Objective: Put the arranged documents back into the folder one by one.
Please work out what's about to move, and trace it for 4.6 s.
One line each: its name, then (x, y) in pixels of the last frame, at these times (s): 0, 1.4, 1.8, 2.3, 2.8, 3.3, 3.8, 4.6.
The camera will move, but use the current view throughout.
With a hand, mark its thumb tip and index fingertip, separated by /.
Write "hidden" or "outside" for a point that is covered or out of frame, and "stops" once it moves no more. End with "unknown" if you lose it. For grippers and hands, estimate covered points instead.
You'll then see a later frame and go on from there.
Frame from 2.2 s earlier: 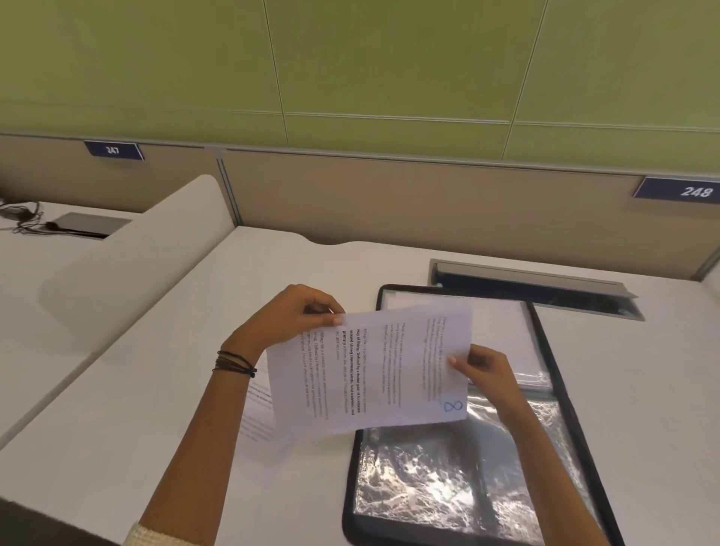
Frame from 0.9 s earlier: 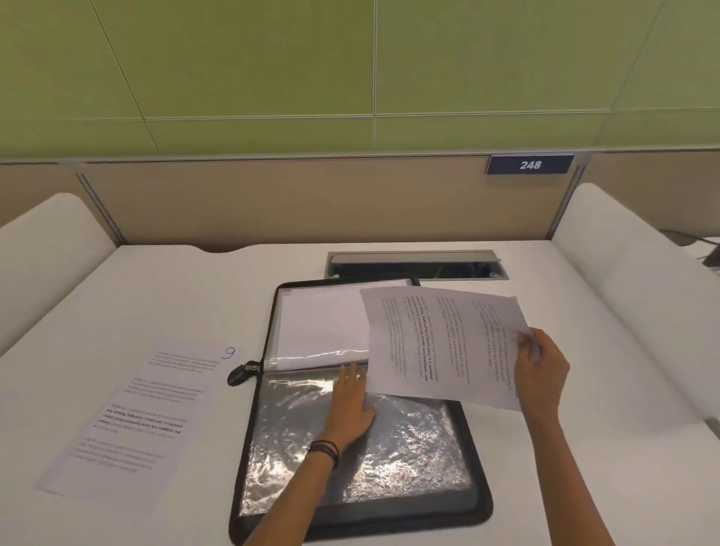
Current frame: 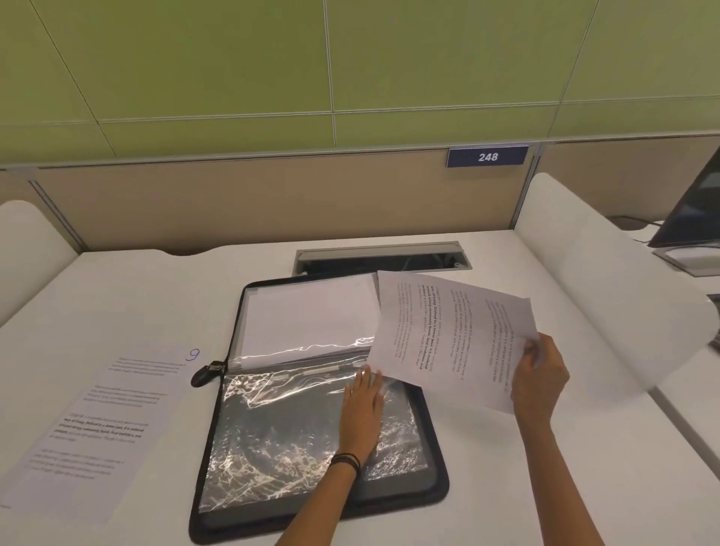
printed sheet numbered 8: (452, 339) (479, 386) (471, 409) (472, 412) (472, 418) (470, 419) (467, 410) (468, 411)
left hand: (381, 392)/(375, 365) (404, 394)/(410, 369) (402, 398)/(408, 381) (410, 393)/(408, 385) (406, 373)/(405, 375) (401, 383)/(395, 354) (401, 376)/(393, 346) (405, 373)/(394, 339)
right hand: (534, 349)/(524, 339) (560, 399)/(551, 397) (503, 384)/(521, 360) (430, 348)/(445, 329) (423, 349)/(422, 341) (424, 342)/(417, 343) (409, 343)/(420, 351) (400, 348)/(406, 355)

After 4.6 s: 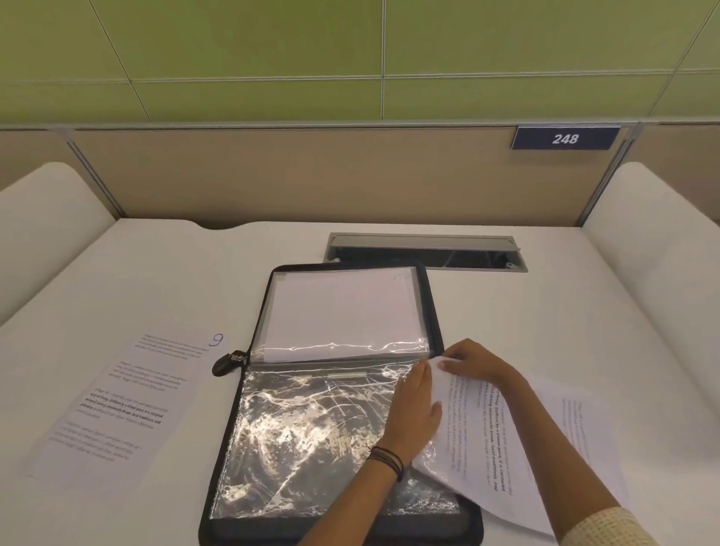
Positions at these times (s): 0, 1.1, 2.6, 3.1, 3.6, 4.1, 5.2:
printed sheet numbered 8: (512, 448) (515, 448) (469, 440) (410, 445) (393, 442) (351, 442) (336, 438)
left hand: (440, 394)/(431, 353) (435, 441)/(430, 387) (254, 393)/(246, 381) (251, 397)/(248, 379) (249, 398)/(243, 384) (248, 390)/(240, 380) (108, 399)/(101, 387)
right hand: (436, 362)/(443, 372) (495, 381)/(493, 379) (521, 406)/(535, 392) (476, 397)/(484, 385) (476, 411)/(481, 403) (439, 405)/(435, 402) (391, 394)/(386, 376)

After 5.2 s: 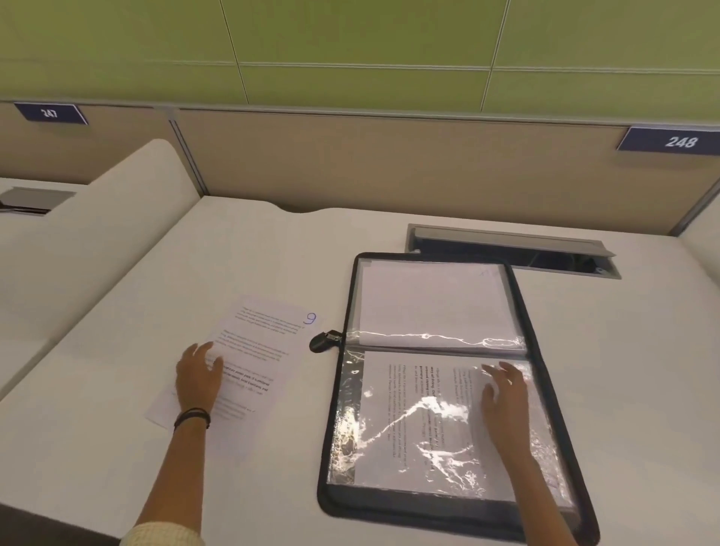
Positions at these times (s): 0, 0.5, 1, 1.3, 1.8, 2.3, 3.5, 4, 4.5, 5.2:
printed sheet numbered 8: (450, 426) (450, 426) (450, 426) (450, 426) (450, 426) (450, 426) (438, 429) (433, 421) (425, 332) (449, 307)
printed sheet numbered 9: (238, 369) (240, 372) (243, 378) (238, 353) (306, 349) (450, 422) (542, 406) (539, 398) (546, 391) (568, 423)
left hand: (219, 364)/(211, 352) (219, 365)/(194, 357) (217, 360)/(205, 352) (231, 317)/(222, 312) (325, 317)/(321, 309) (451, 378)/(451, 371) (363, 462)/(362, 393) (358, 405)/(369, 390) (370, 327)/(368, 333) (388, 307)/(378, 272)
right hand: (492, 387)/(485, 369) (485, 387)/(476, 373) (487, 389)/(476, 375) (487, 381)/(475, 368) (498, 358)/(504, 332) (544, 388)/(541, 376) (642, 427)/(640, 417) (639, 415)/(631, 407) (639, 428)/(625, 421) (688, 438)/(665, 429)

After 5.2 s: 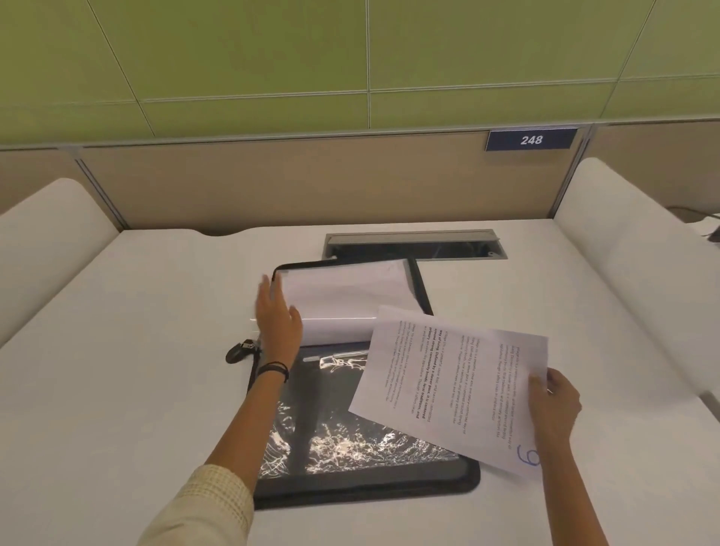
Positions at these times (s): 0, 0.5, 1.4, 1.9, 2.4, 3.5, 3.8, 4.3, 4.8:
printed sheet numbered 9: (456, 385) (466, 396) (494, 409) (508, 411) (546, 424) (515, 404) (518, 406) (502, 405) (500, 412)
left hand: (289, 306)/(276, 276) (388, 367)/(381, 339) (401, 369)/(396, 378) (418, 378)/(421, 360) (442, 399)/(426, 363) (452, 399)/(430, 357) (449, 390)/(433, 364) (431, 372)/(413, 340) (436, 368)/(421, 336)
right hand: (535, 376)/(526, 374) (538, 388)/(568, 368) (415, 428)/(441, 375) (449, 406)/(446, 372) (478, 392)/(477, 368) (461, 422)/(429, 397) (445, 443)/(431, 407) (472, 353)/(469, 338) (456, 345)/(454, 335)

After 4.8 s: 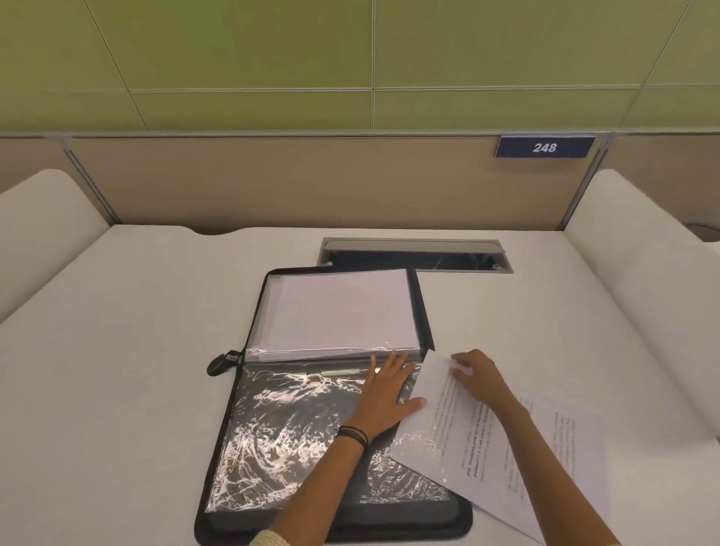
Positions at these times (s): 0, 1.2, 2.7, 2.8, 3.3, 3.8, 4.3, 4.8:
printed sheet numbered 9: (497, 445) (491, 446) (491, 433) (491, 433) (479, 427) (444, 417) (437, 423) (440, 432)
left hand: (430, 397)/(416, 357) (410, 367)/(409, 371) (400, 383)/(397, 356) (400, 385)/(397, 357) (364, 393)/(362, 366) (249, 402)/(243, 380) (237, 412)/(226, 389) (233, 412)/(229, 389)
right hand: (453, 368)/(452, 356) (442, 366)/(437, 364) (540, 414)/(551, 391) (548, 421)/(564, 401) (538, 422)/(555, 408) (510, 410)/(522, 395) (518, 409)/(525, 395) (538, 424)/(535, 410)

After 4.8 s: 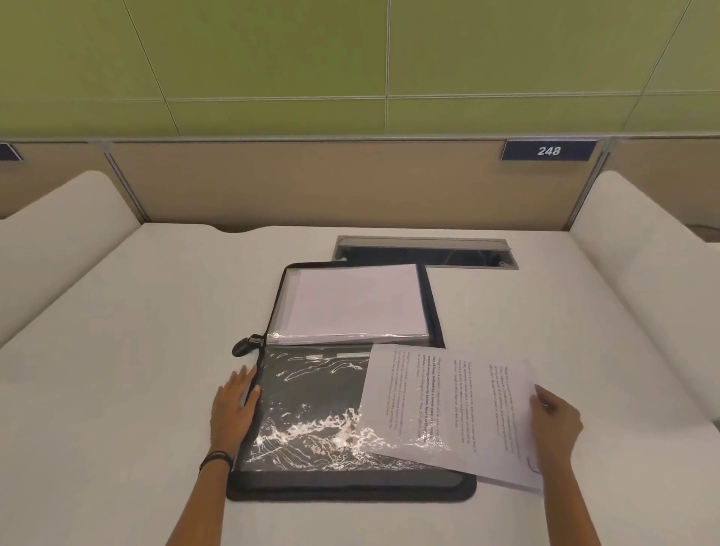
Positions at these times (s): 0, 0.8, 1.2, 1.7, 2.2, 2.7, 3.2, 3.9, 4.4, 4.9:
printed sheet numbered 8: (354, 302) (354, 302) (354, 302) (354, 302) (354, 302) (353, 301) (342, 300) (314, 309) (309, 304) (300, 316)
printed sheet numbered 9: (447, 409) (407, 403) (360, 403) (355, 407) (354, 408) (352, 407) (359, 398) (387, 378) (386, 368) (390, 362)
left hand: (256, 387)/(252, 367) (255, 387)/(254, 367) (252, 389)/(252, 372) (256, 388)/(251, 371) (294, 347)/(294, 321) (321, 345)/(320, 313) (322, 361)/(322, 324) (329, 401)/(344, 344) (332, 400)/(359, 336) (344, 407)/(360, 342)
right hand: (538, 401)/(536, 389) (484, 368)/(480, 363) (438, 371)/(436, 369) (440, 375)/(437, 364) (422, 406)/(428, 381) (401, 436)/(442, 417) (395, 412)/(449, 390) (416, 370)/(450, 335) (424, 361)/(456, 331) (401, 393)/(426, 362)

